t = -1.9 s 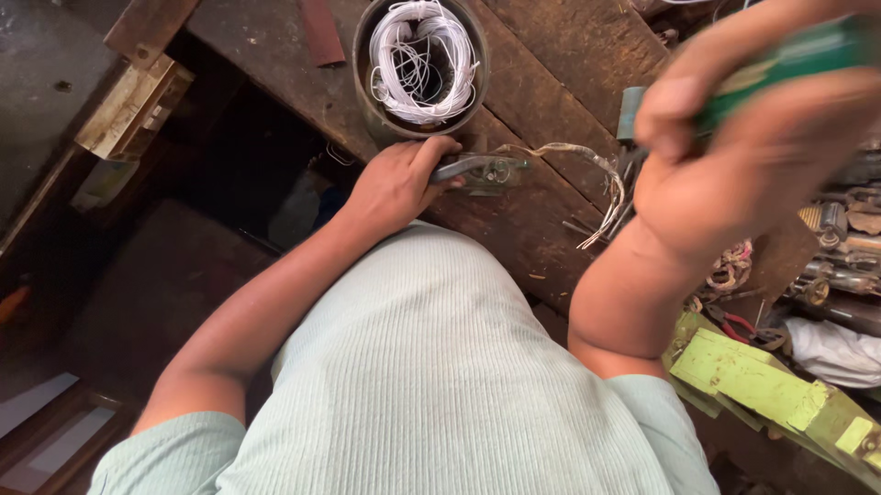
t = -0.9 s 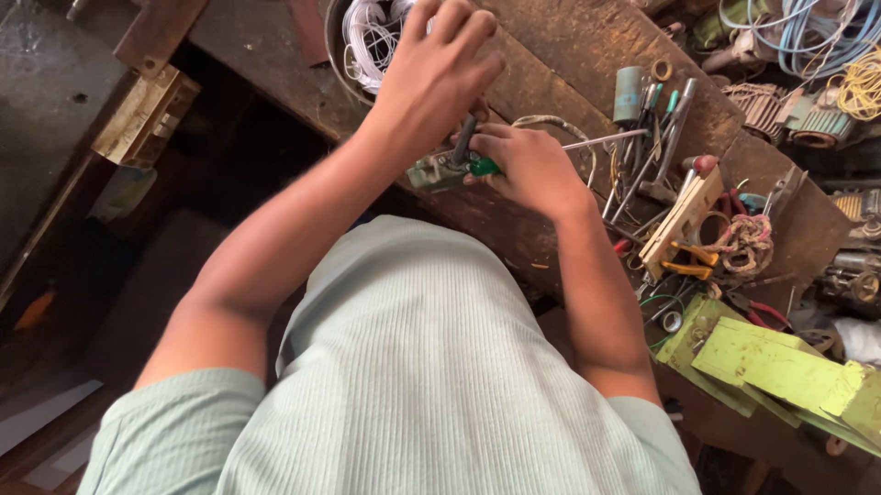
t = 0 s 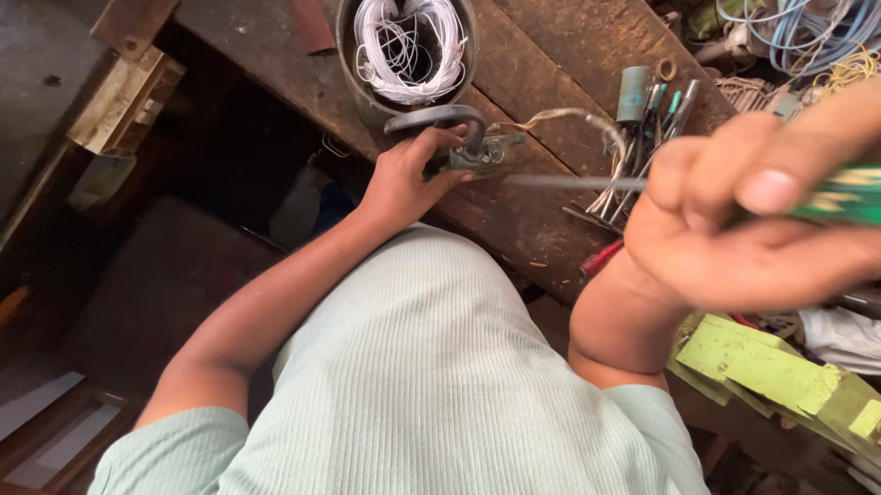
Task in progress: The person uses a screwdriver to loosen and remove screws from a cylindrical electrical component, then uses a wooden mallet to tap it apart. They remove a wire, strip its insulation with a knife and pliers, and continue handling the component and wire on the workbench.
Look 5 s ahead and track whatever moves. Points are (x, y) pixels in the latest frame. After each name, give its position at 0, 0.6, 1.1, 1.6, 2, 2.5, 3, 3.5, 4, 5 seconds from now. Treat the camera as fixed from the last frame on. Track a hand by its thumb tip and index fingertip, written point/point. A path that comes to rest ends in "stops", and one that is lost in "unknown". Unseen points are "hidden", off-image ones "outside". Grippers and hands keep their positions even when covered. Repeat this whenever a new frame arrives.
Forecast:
long green-handled screwdriver: (702, 188) (669, 134) (638, 92) (608, 46) (670, 88) (703, 85) (650, 67) (627, 73) (617, 73) (604, 105)
green metal motor end cap: (475, 155) (478, 151) (475, 153) (486, 151) (453, 167) (463, 156) (484, 154) (492, 155) (487, 154) (484, 156)
left hand: (466, 176)/(453, 139) (473, 174)/(468, 135) (470, 174)/(462, 136) (478, 173)/(475, 126) (462, 178)/(452, 140) (465, 167)/(454, 128) (471, 148)/(470, 127) (473, 147)/(470, 122) (472, 147)/(475, 117) (471, 148)/(471, 125)
right hand: outside/(812, 184) outside/(750, 119) outside/(749, 79) outside/(644, 17) outside/(677, 26) (800, 5)/outside outside outside/(674, 6) outside (847, 6)/outside

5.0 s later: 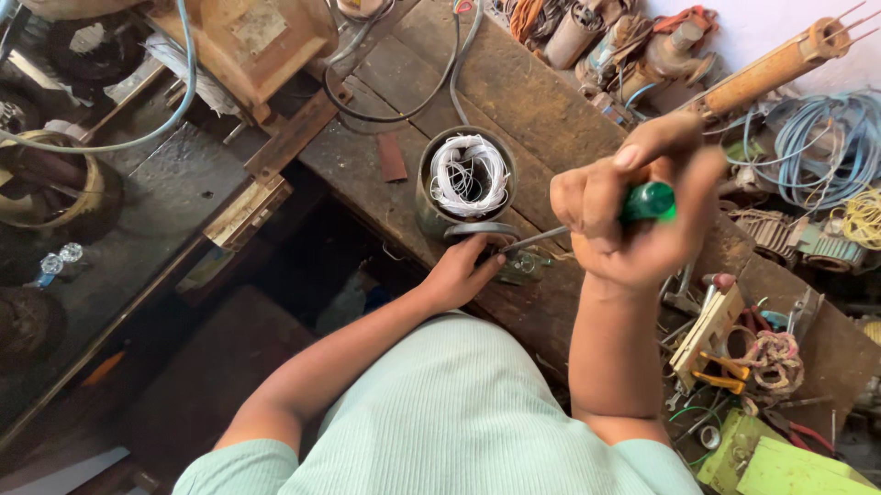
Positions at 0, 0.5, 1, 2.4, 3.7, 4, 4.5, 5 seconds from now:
long green-handled screwdriver: (592, 223) (584, 206) (604, 230) (610, 289) (579, 292) (551, 285) (551, 283) (566, 291)
green metal motor end cap: (515, 265) (516, 268) (526, 275) (509, 270) (492, 262) (484, 264) (483, 261) (493, 260)
grey power cable with frayed wire ends: (482, 228) (486, 231) (500, 238) (488, 234) (482, 229) (470, 230) stops
left hand: (504, 259)/(504, 241) (507, 264)/(509, 244) (516, 275)/(523, 256) (508, 265)/(500, 258) (443, 266)/(444, 257) (217, 206)/(214, 204) (181, 198)/(163, 191) (463, 284)/(459, 268)
right hand: (714, 176)/(649, 154) (733, 147)/(635, 167) (761, 192)/(648, 194) (523, 276)/(525, 266) (521, 274)/(528, 242) (505, 278)/(515, 245) (506, 274)/(517, 242) (517, 277)/(518, 242)

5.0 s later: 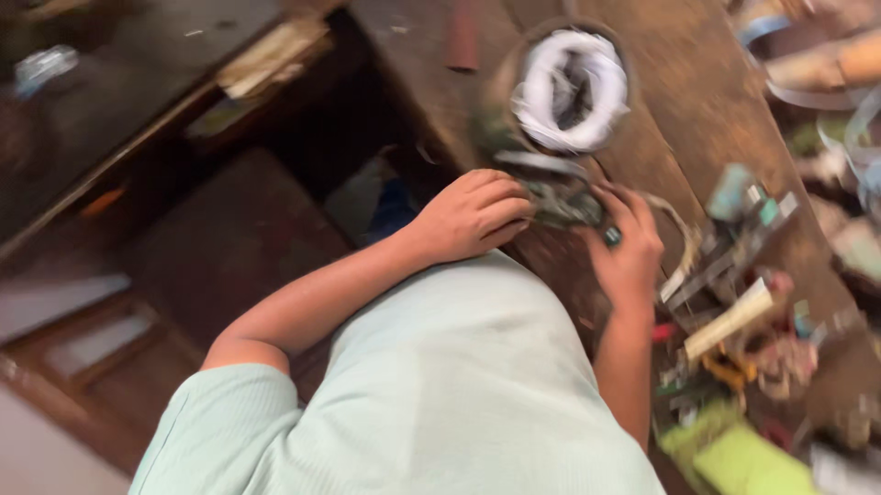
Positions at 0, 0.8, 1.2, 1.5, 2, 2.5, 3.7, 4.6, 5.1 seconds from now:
long green-handled screwdriver: (633, 261) (773, 385) (767, 360) (769, 369) (771, 326) (837, 268) (824, 292) (824, 397) (668, 309)
green metal motor end cap: (562, 203) (587, 214) (588, 208) (589, 210) (593, 207) (599, 208) (595, 215) (602, 223) (612, 226)
grey power cable with frayed wire ends: (544, 164) (563, 170) (564, 171) (563, 171) (565, 171) (562, 165) (565, 168) stops
left hand: (519, 224)/(523, 205) (586, 233)/(592, 208) (593, 232)/(594, 206) (592, 232)/(594, 207) (593, 230)/(597, 209) (594, 227)/(606, 208) (600, 232)/(610, 212) (589, 233)/(600, 219) (600, 234)/(608, 224)
right hand: (578, 228)/(597, 188) outside outside outside outside outside outside outside (593, 247)/(635, 204)

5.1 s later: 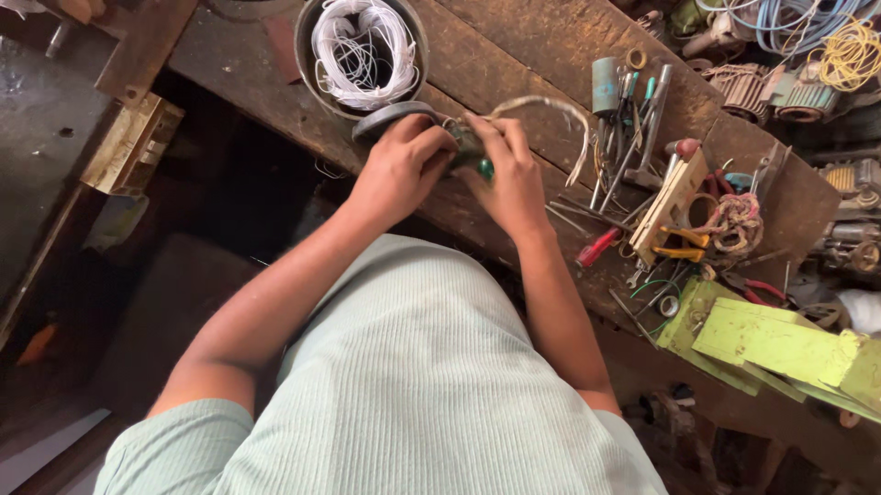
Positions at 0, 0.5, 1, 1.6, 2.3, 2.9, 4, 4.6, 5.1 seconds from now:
long green-handled screwdriver: (551, 202) (551, 203) (538, 201) (521, 171) (498, 183) (513, 181) (524, 259) (489, 248) (483, 250)
green metal motor end cap: (461, 148) (461, 163) (446, 166) (429, 156) (420, 148) (414, 153) (461, 146) (451, 141) (450, 137)
grey power cable with frayed wire ends: (394, 113) (405, 115) (389, 117) (390, 103) (405, 117) (372, 127) (415, 98) (405, 100) (402, 99)
left hand: (449, 160)/(449, 146) (447, 173)/(444, 158) (442, 165)/(428, 158) (166, 178)/(154, 181) outside (379, 182)/(389, 127) (454, 154)/(441, 114) (453, 158)/(435, 118) (451, 159)/(432, 117)
right hand: (463, 177)/(471, 118) (460, 182)/(476, 139) (450, 173)/(465, 144) (438, 172)/(462, 133) (432, 169)/(458, 129) (427, 175)/(441, 133) (531, 335)/(546, 307) (505, 318)/(512, 290) (498, 325)/(504, 296)

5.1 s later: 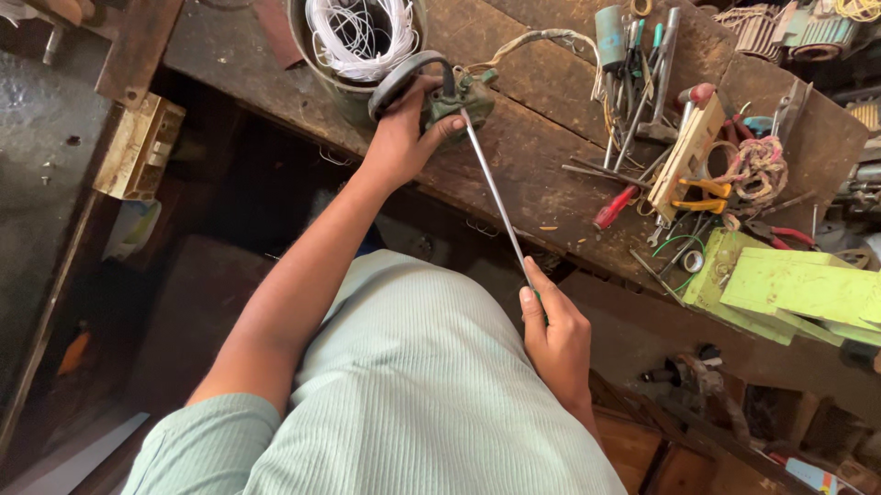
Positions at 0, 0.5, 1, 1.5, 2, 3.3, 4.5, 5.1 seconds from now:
long green-handled screwdriver: (504, 213) (501, 216) (502, 213) (512, 212) (510, 215) (506, 215) (492, 199) (500, 165)
grey power cable with frayed wire ends: (407, 66) (406, 66) (408, 74) (410, 72) (409, 74) (415, 80) (407, 51) (422, 37)
left hand: (463, 124)/(439, 83) (462, 124)/(440, 85) (463, 128)/(443, 87) (463, 131)/(445, 91) (462, 135)/(448, 97) (460, 132)/(447, 87) (433, 118)/(424, 80) (454, 104)/(439, 68)
right hand: (526, 287)/(530, 258) (519, 291)/(527, 261) (520, 293)/(525, 259) (534, 290)/(536, 257) (530, 281)/(532, 243) (535, 277)/(530, 246) (508, 270)/(514, 232) (520, 225)/(524, 207)

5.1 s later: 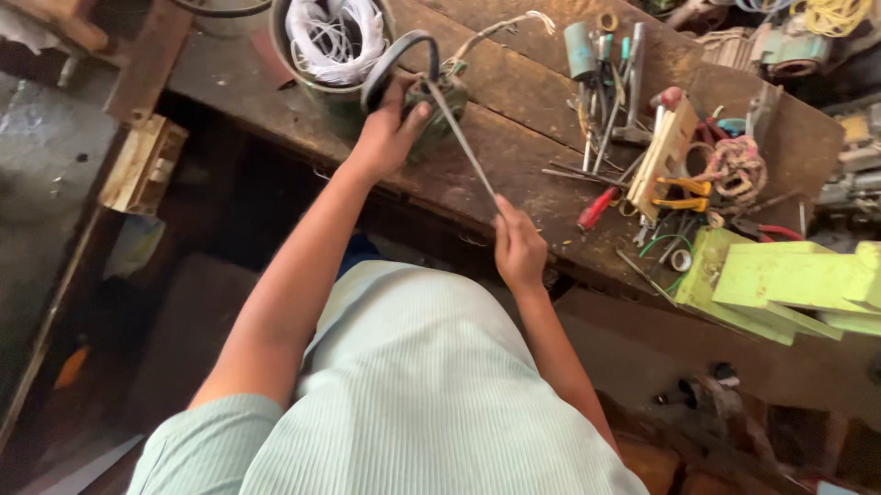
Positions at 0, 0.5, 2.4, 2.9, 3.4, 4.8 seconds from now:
long green-handled screwdriver: (475, 162) (557, 148) (542, 136) stops
green metal motor end cap: (435, 104) (461, 156) (477, 125) stops
grey power cable with frayed wire ends: (396, 48) (420, 133) hidden (423, 47) (432, 44) (460, 40)
left hand: (429, 107)/(415, 76) (468, 180)/(468, 135) unknown
right hand: (499, 220)/(500, 200) (555, 195)/(562, 171) (463, 141)/(451, 146) (460, 132)/(457, 134) (492, 94)/(497, 91) (526, 106)/(521, 120)

